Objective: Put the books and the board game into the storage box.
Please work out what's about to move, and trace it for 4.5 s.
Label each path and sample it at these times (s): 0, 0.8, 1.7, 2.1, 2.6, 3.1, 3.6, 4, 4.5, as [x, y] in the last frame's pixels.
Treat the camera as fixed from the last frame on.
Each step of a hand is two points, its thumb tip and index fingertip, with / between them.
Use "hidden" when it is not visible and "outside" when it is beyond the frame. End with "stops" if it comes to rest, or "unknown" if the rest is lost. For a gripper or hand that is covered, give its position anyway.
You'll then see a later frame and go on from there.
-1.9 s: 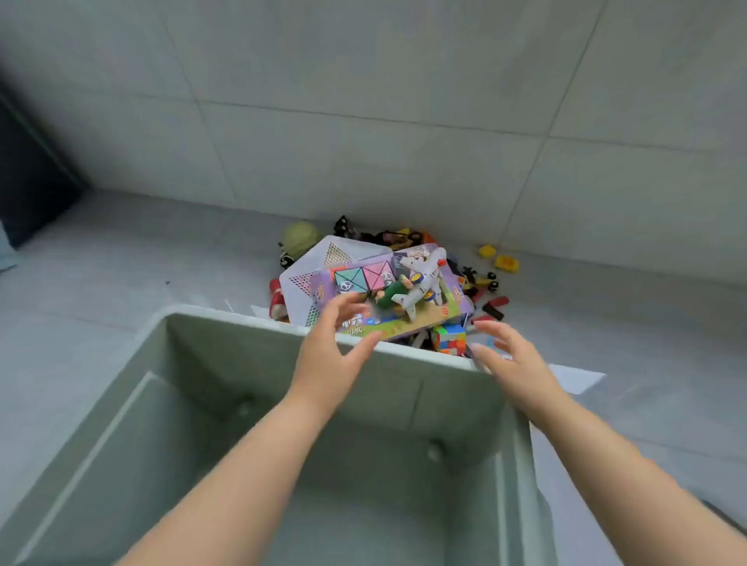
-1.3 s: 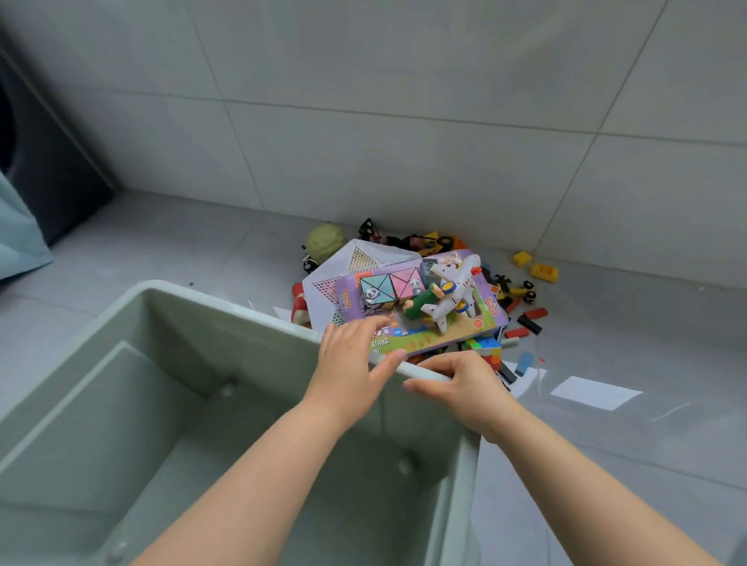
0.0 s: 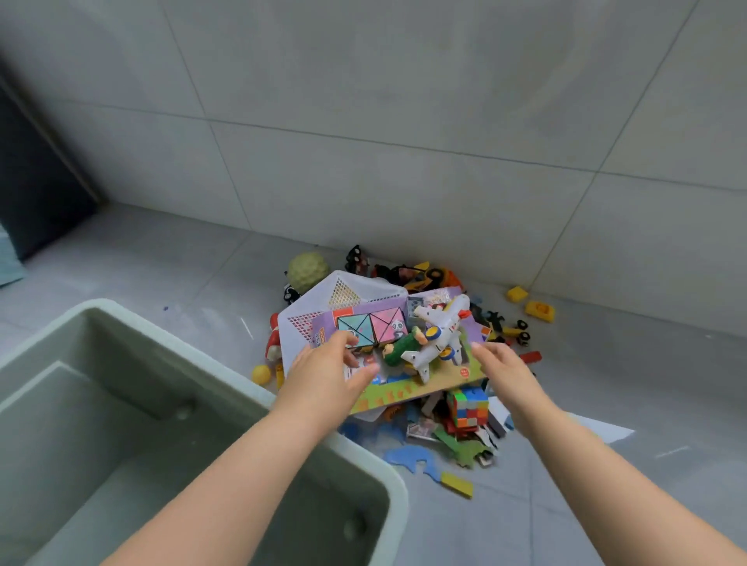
purple xiangqi game box with toy plane and panda cubes: [403, 350] [408, 346] [20, 431] outside outside outside stops
white hexagonal checkers board: [327, 315] [327, 315] [327, 315] [327, 315] [327, 315] [327, 315] [348, 341] [342, 334] [276, 228]
left hand: [377, 358]/[362, 334] [375, 317]/[351, 344] outside [11, 543]/outside [164, 504]/[121, 487] [323, 354]/[284, 340] [361, 346]/[306, 377] [353, 371]/[344, 398] [247, 333]/[244, 340]
right hand: [468, 341]/[471, 345] [437, 314]/[477, 307] [76, 309]/[207, 274] [159, 534]/[248, 528] [188, 564]/[214, 517] [395, 381]/[382, 373] [415, 332]/[423, 319] [404, 314]/[400, 311] [377, 228]/[362, 216]

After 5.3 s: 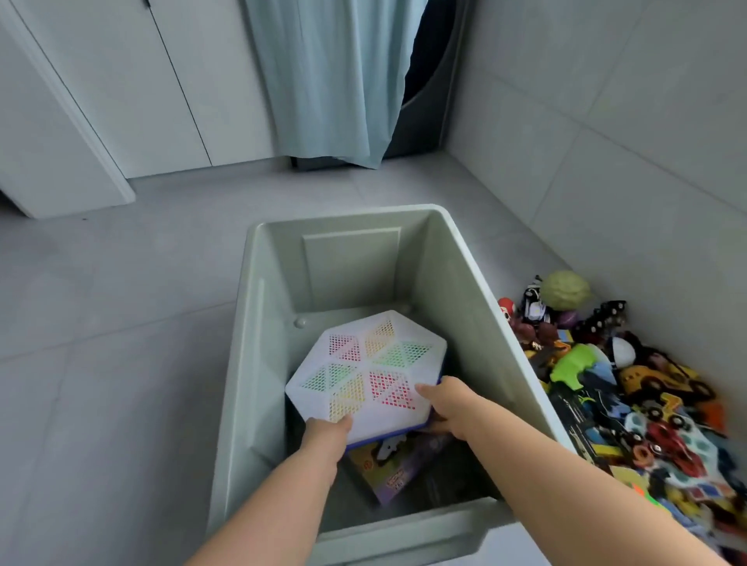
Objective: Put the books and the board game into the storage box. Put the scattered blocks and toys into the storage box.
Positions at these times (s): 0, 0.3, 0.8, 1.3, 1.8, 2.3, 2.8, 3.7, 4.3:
stickerless Rubik's cube: [644, 516] [644, 516] [644, 516] [643, 513] [549, 530] [640, 507] [376, 400] [340, 472] [340, 472]
red block with small toy pieces: hidden hidden hidden hidden [586, 510] [705, 517] [420, 383] [363, 414] [363, 414]
left hand: [348, 413]/[331, 417] [473, 352]/[472, 345] [635, 548]/[603, 489] [677, 550]/[647, 481] [610, 549]/[555, 524] [700, 542]/[659, 490] [405, 414]/[369, 391] outside/[670, 547] [636, 484]/[620, 458]
right hand: [413, 386]/[417, 389] [485, 389]/[469, 361] [647, 545]/[679, 519] [649, 545]/[680, 492] [585, 533]/[597, 492] [699, 505]/[718, 490] [410, 395]/[409, 379] outside/[696, 549] [641, 518]/[656, 494]

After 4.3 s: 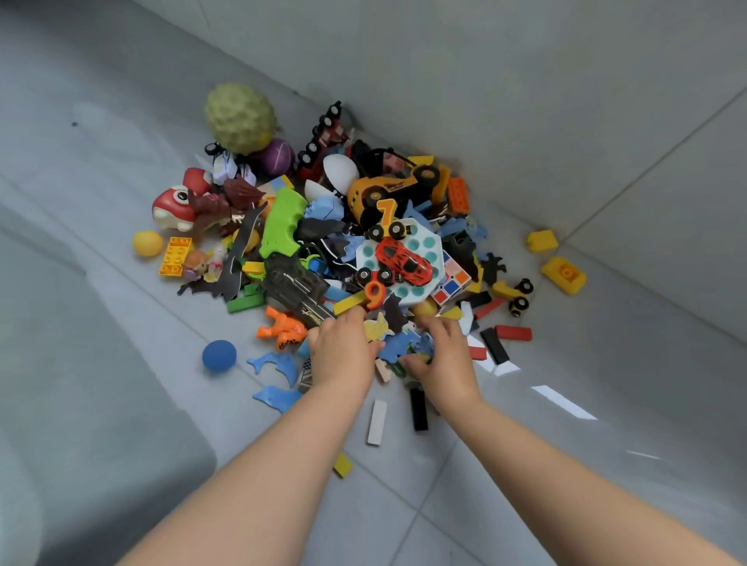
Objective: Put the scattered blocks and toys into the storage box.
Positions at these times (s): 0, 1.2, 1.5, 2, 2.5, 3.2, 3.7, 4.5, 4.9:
bunch of flat sea-animal puzzle pieces: [393, 342] [336, 408] [339, 426] [334, 424] [341, 428] [321, 423] [327, 421] [72, 428] [2, 542]
green and white flat toy piece: hidden [384, 332] [327, 449] [312, 445] [303, 453] [274, 450] [266, 465] hidden hidden
black flat piece and block: hidden [406, 416] [406, 414] [406, 410] [336, 474] [307, 475] [301, 501] hidden hidden
pair of light blue blocks: hidden hidden [390, 474] [390, 474] [390, 474] [437, 444] [347, 447] hidden hidden
left hand: [380, 328]/[363, 306] [284, 395]/[322, 391] [318, 398]/[328, 393] [359, 445]/[319, 395] [334, 429]/[331, 410] [310, 424]/[301, 408] [312, 443]/[297, 423] outside outside
right hand: [403, 355]/[413, 319] [390, 341]/[392, 327] [349, 412]/[350, 405] [395, 423]/[391, 394] [308, 500]/[318, 406] [450, 432]/[451, 416] [387, 428]/[365, 404] outside [135, 428]/[80, 383]

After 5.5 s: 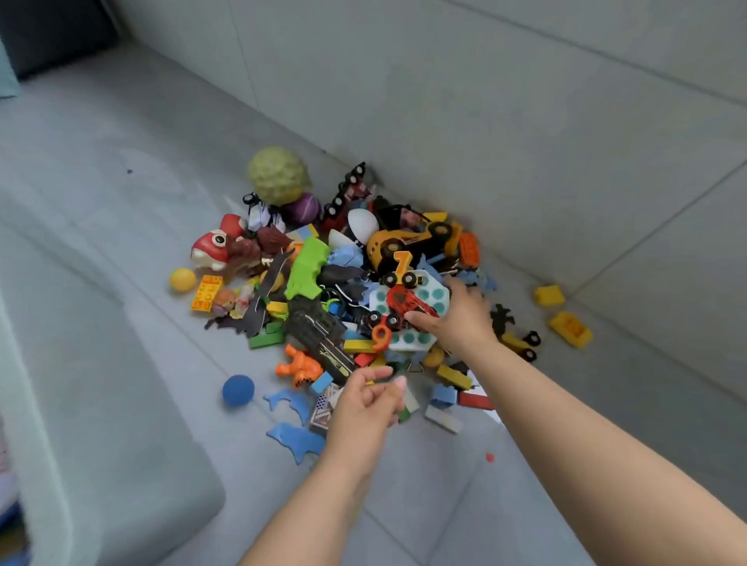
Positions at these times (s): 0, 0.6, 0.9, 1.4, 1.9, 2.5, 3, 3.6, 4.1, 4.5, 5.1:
teal-dotted pop-it with toy cars: [409, 309] [424, 335] [410, 375] outside outside [20, 545] stops
white-edged Rubik's cube: [459, 333] [459, 333] [459, 333] [459, 333] [459, 333] [459, 333] [437, 340] [362, 506] [362, 509] [363, 506] [374, 484]
blue puzzle pieces with small orange ball: hidden hidden hidden hidden hidden hidden [419, 410] [419, 410] [419, 421] [419, 373] [446, 352]
left hand: [403, 378]/[398, 370] [379, 384]/[351, 359] [373, 389]/[324, 336] outside outside [391, 463]/[377, 432] [393, 436]/[383, 414] [388, 483]/[362, 435] [388, 481]/[350, 426] [386, 478]/[348, 424] [413, 496]/[358, 399]
right hand: [405, 312]/[446, 280] [433, 333]/[454, 316] [418, 381]/[439, 338] outside outside [431, 374]/[473, 335] [428, 357]/[452, 317] [418, 454]/[438, 402] [410, 428]/[419, 400] [415, 375]/[421, 358] [435, 344]/[441, 324]

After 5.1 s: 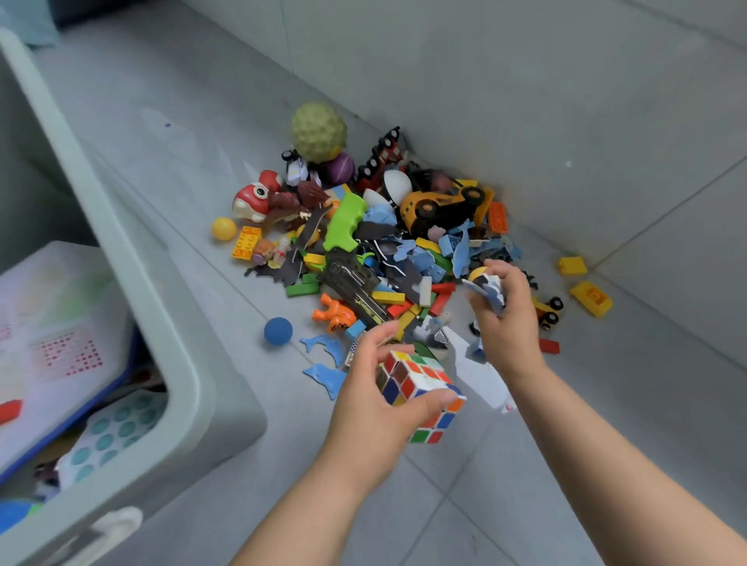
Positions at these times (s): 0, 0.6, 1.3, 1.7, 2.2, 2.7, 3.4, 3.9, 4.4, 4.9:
white-edged Rubik's cube: [419, 394] outside [59, 455] stops
blue puzzle pieces with small orange ball: [487, 288] outside hidden hidden hidden hidden hidden hidden hidden hidden
red rectangular block: [503, 358] [503, 358] [503, 358] [492, 356] [431, 385] [432, 382] [462, 372] [459, 381] [448, 387] [450, 390]
yellow rectangular block: [494, 324] [494, 324] [494, 324] [494, 324] [494, 324] [434, 364] [469, 366] [472, 367] [460, 376] [449, 350]
red rectangular block: [549, 347] [549, 347] [549, 347] [549, 347] [549, 347] [549, 347] [497, 366] [461, 379] [451, 385] [451, 389]
black blocks with pale blue fish piece: hidden hidden hidden hidden [519, 325] [519, 325] [519, 325] [519, 325] [498, 341] [459, 367]
left hand: [460, 397]/[410, 318] outside [491, 441]/[467, 387] [460, 411]/[438, 375] [424, 345]/[449, 347] [411, 340]/[439, 340] [464, 336]/[477, 330] [447, 334]/[473, 330] [432, 342]/[453, 340] [431, 335]/[461, 331]
right hand: [470, 290]/[477, 271] outside [486, 398]/[510, 359] [480, 359]/[489, 332] [468, 360]/[478, 347] [463, 365]/[467, 347] [538, 327]/[526, 307] [486, 347]/[500, 336] [493, 346]/[499, 333] [489, 326]/[491, 311]

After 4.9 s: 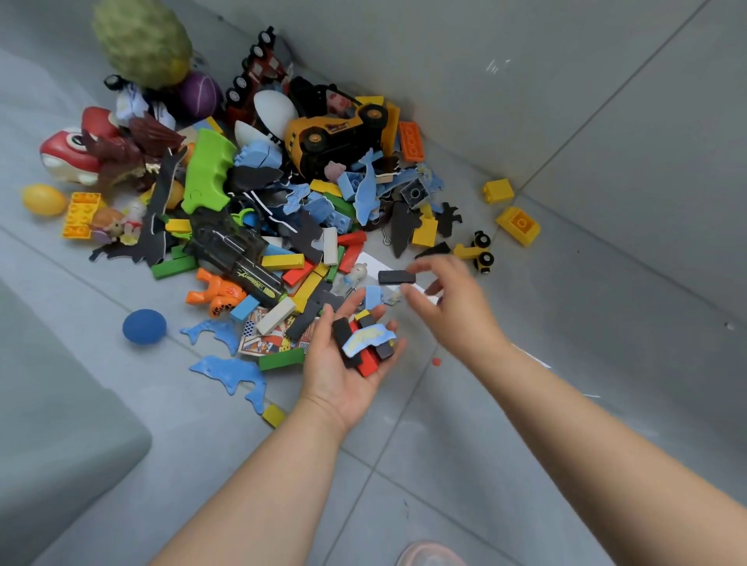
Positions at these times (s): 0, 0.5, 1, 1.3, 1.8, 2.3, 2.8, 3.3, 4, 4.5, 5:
red rectangular block: [364, 363] [355, 371] [362, 369] [347, 393] hidden hidden hidden hidden hidden hidden hidden
red rectangular block: [371, 357] [364, 366] [369, 363] [354, 386] hidden hidden hidden hidden hidden hidden hidden
black blocks with pale blue fish piece: [365, 340] [355, 346] [362, 345] [345, 370] [324, 361] [290, 370] hidden hidden hidden hidden hidden
dark gray rectangular block: [396, 277] [396, 277] [396, 277] [404, 318] [341, 357] [320, 384] hidden hidden hidden hidden hidden
black rectangular block: [433, 250] [428, 259] [413, 333] [404, 340] [353, 362] [314, 355] hidden hidden hidden hidden hidden
light blue square brick: [372, 296] [372, 296] [372, 296] [372, 296] [372, 296] [347, 306] hidden hidden hidden hidden hidden
small yellow toy vehicle: [475, 251] [475, 251] [475, 251] [475, 251] [475, 251] [475, 251] [475, 251] [475, 251] [475, 251] [387, 297] [370, 293]
left hand: [335, 303]/[371, 292] [329, 308]/[360, 296] [326, 304]/[358, 296] [315, 326]/[345, 320] [301, 325]/[344, 309] [270, 322]/[309, 301] unknown
right hand: [400, 283]/[402, 264] [440, 269]/[439, 253] [406, 338]/[412, 323] [397, 340]/[404, 331] [315, 379]/[340, 351] [336, 315]/[342, 287] unknown

